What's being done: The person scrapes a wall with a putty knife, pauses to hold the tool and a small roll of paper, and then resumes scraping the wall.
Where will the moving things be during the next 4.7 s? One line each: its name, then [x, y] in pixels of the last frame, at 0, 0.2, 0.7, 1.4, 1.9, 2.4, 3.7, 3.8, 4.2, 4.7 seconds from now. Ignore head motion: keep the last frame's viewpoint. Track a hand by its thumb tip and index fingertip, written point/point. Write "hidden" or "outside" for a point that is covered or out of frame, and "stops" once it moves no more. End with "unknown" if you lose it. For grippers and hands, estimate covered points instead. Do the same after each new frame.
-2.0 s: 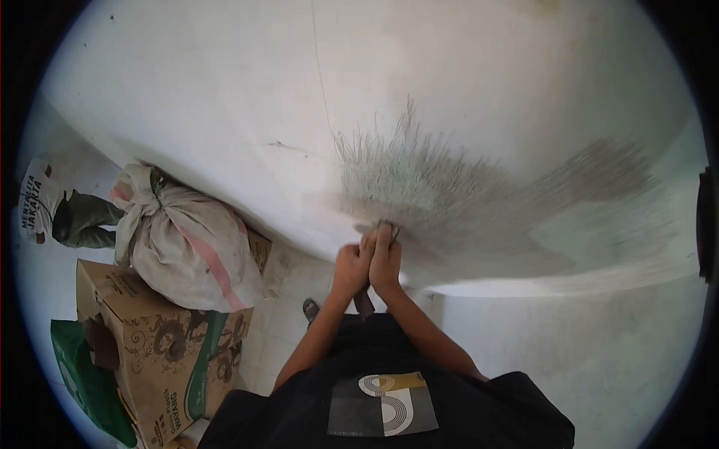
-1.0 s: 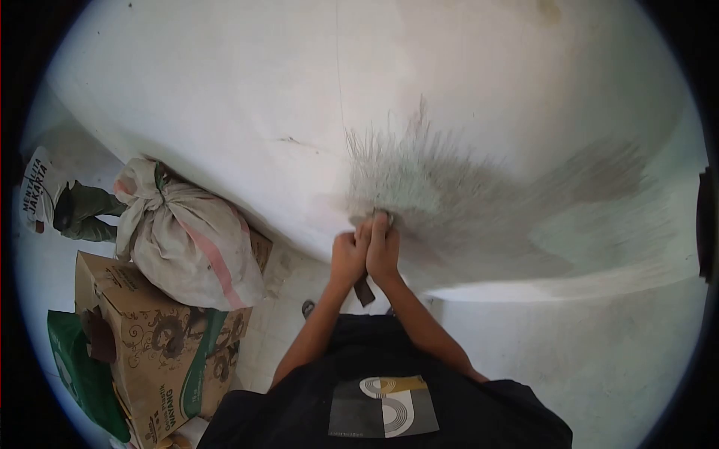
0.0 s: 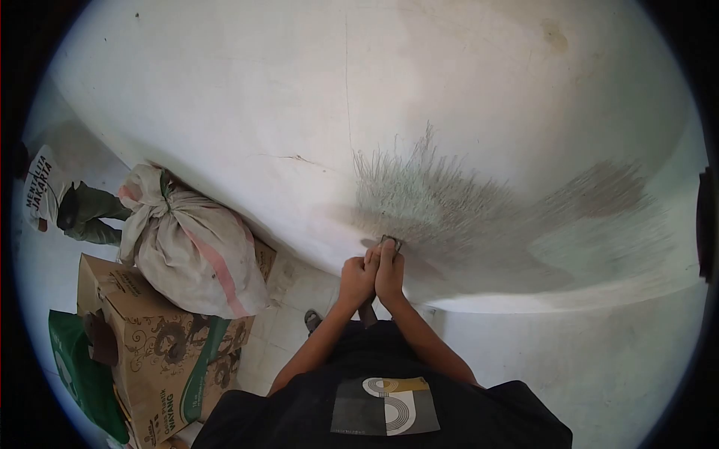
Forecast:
metal putty knife: [389, 247] [381, 248] [377, 247] [381, 234] [374, 233] [366, 232] [361, 215] [361, 212] [355, 215] [360, 221]
small roll of brown sandpaper: [366, 313] [364, 314] [361, 310] [363, 303] [353, 304] [346, 300] [343, 279] stops
left hand: [379, 251]/[371, 268] [372, 250]/[366, 267] [367, 254]/[361, 275] [368, 245]/[363, 265] [361, 242]/[356, 261] [356, 240]/[351, 261] [350, 221]/[345, 241] [349, 217]/[345, 237] [346, 219]/[342, 242] [351, 219]/[347, 242]
right hand: [391, 238]/[376, 261] [385, 238]/[371, 260] [378, 241]/[363, 265] [379, 234]/[363, 256] [373, 229]/[358, 253] [367, 226]/[351, 250] [361, 206]/[345, 229] [360, 208]/[344, 231] [354, 205]/[339, 229] [360, 210]/[348, 231]

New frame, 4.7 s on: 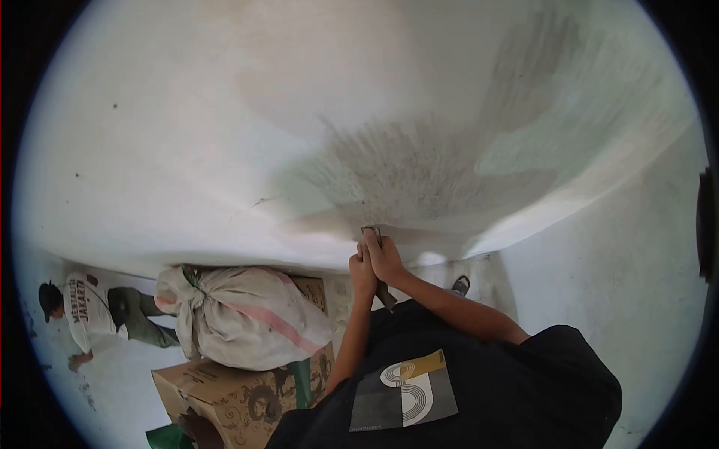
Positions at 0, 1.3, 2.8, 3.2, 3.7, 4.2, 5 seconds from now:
metal putty knife: [372, 236] [407, 260] [421, 251] [415, 244] [405, 225] [391, 227] [396, 228]
small roll of brown sandpaper: [384, 295] [408, 320] [416, 313] [413, 310] [408, 292] [397, 291] [399, 292]
left hand: [363, 238]/[371, 258] [399, 265]/[405, 278] [412, 258]/[411, 272] [406, 246]/[408, 263] [398, 232]/[400, 250] [383, 232]/[388, 251] [388, 234]/[393, 252]
right hand: [365, 229]/[364, 252] [408, 258]/[399, 280] [420, 247]/[413, 270] [412, 235]/[407, 259] [401, 216]/[399, 241] [385, 219]/[384, 242] [391, 222]/[388, 247]

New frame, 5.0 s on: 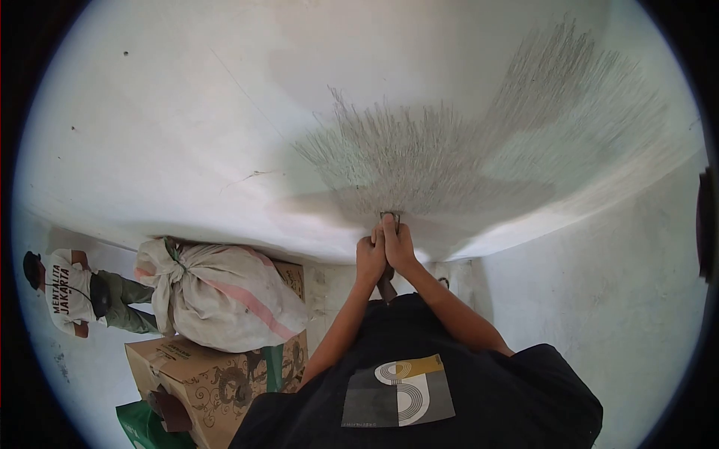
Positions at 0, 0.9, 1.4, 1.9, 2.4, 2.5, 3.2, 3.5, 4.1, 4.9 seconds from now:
metal putty knife: [390, 222] [386, 231] [385, 232] [377, 231] [377, 234] [377, 231] [373, 251] [382, 255] [384, 263] [375, 266]
small roll of brown sandpaper: [385, 287] [382, 295] [382, 295] [378, 294] [375, 297] [377, 296] [371, 313] [376, 317] [378, 323] [372, 323]
left hand: [381, 227]/[384, 246] [377, 233]/[380, 250] [375, 234]/[377, 251] [369, 235]/[372, 251] [369, 239]/[371, 256] [369, 240]/[371, 257] [365, 255]/[367, 270] [373, 262]/[373, 276] [373, 268]/[375, 281] [367, 268]/[368, 282]
right hand: [386, 215]/[380, 240] [382, 221]/[375, 245] [378, 221]/[373, 245] [373, 222]/[369, 246] [371, 228]/[368, 252] [371, 229]/[368, 252] [370, 246]/[366, 269] [377, 253]/[371, 274] [380, 261]/[374, 284] [372, 261]/[365, 283]

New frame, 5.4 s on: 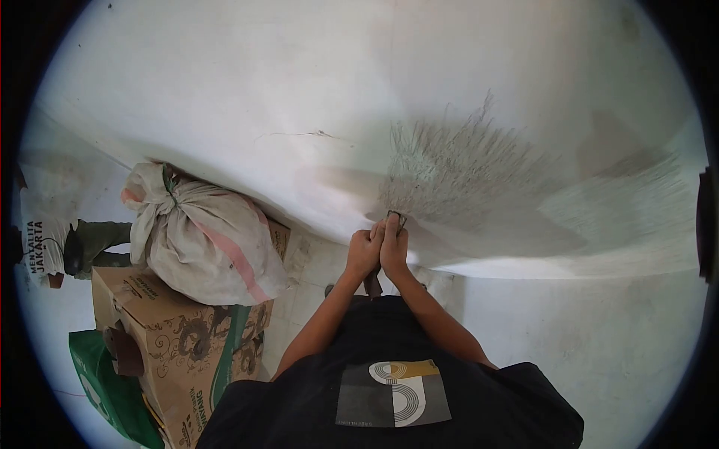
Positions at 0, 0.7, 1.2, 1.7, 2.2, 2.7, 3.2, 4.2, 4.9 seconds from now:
metal putty knife: [394, 221] [391, 211] [378, 196] [377, 195] [388, 196] [400, 201] [416, 178] [336, 440] outside
small roll of brown sandpaper: [372, 285] [377, 275] [368, 263] [369, 260] [378, 261] [391, 262] [393, 254] [297, 430] outside
left hand: [382, 227]/[376, 247] [381, 213]/[377, 232] [367, 197]/[366, 219] [369, 196]/[364, 219] [378, 198]/[374, 219] [395, 202]/[390, 210] [402, 182]/[409, 190] [296, 406]/[305, 410] outside
right hand: [394, 215]/[379, 239] [388, 199]/[378, 224] [375, 184]/[366, 207] [375, 183]/[367, 208] [388, 187]/[378, 210] [403, 192]/[388, 216] [426, 177]/[403, 204] [322, 445]/[328, 432] outside

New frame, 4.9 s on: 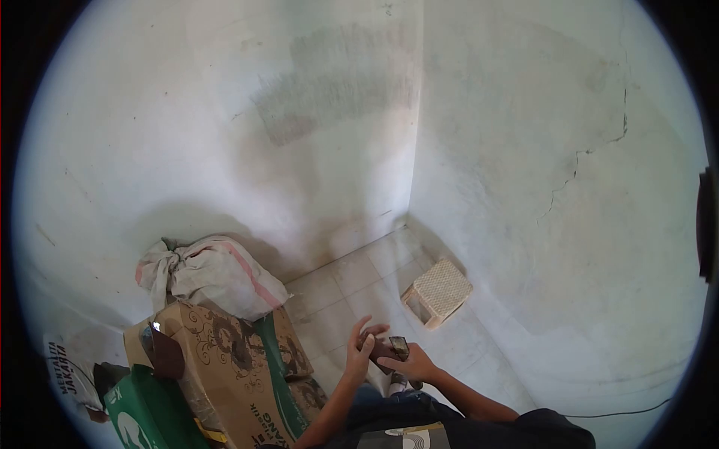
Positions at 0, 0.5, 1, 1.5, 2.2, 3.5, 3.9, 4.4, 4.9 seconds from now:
metal putty knife: [399, 351] [337, 365] [360, 335] [398, 226] [334, 170] [281, 155] [278, 155] stops
small roll of brown sandpaper: [380, 349] [317, 365] [304, 345] [353, 244] [324, 198] [280, 167] [277, 168] stops
left hand: [370, 335]/[370, 318] [313, 352]/[313, 339] [298, 321]/[301, 325] [357, 225]/[354, 232] [320, 180]/[321, 183] [277, 156]/[281, 159] [274, 158]/[278, 163] stops
right hand: [382, 362]/[382, 354] [321, 375]/[326, 368] [352, 317]/[352, 317] [396, 211]/[391, 220] [330, 156]/[327, 169] [279, 149]/[279, 159] stops

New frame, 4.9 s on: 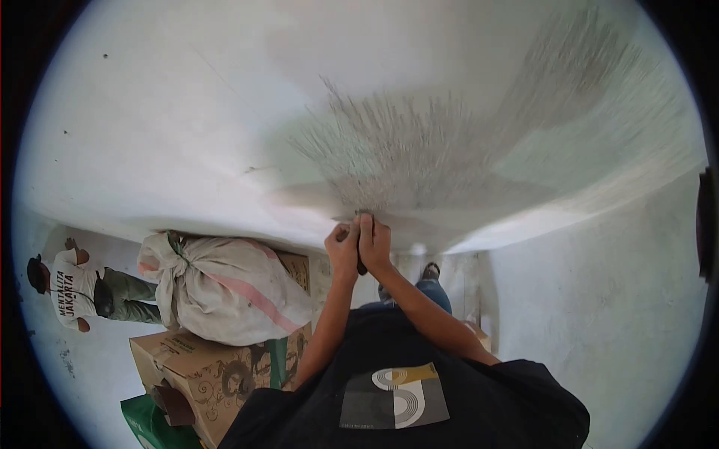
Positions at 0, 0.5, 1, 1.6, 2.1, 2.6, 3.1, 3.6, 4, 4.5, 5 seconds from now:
metal putty knife: [365, 220] [362, 221] [367, 224] [373, 219] stops
right hand: [366, 216]/[361, 226] [363, 217]/[358, 228] [367, 218]/[361, 231] [375, 214]/[367, 229] [374, 215]/[366, 228] [378, 218]/[370, 233] [380, 214]/[371, 230] [382, 211]/[374, 227] [380, 211]/[372, 227] stops

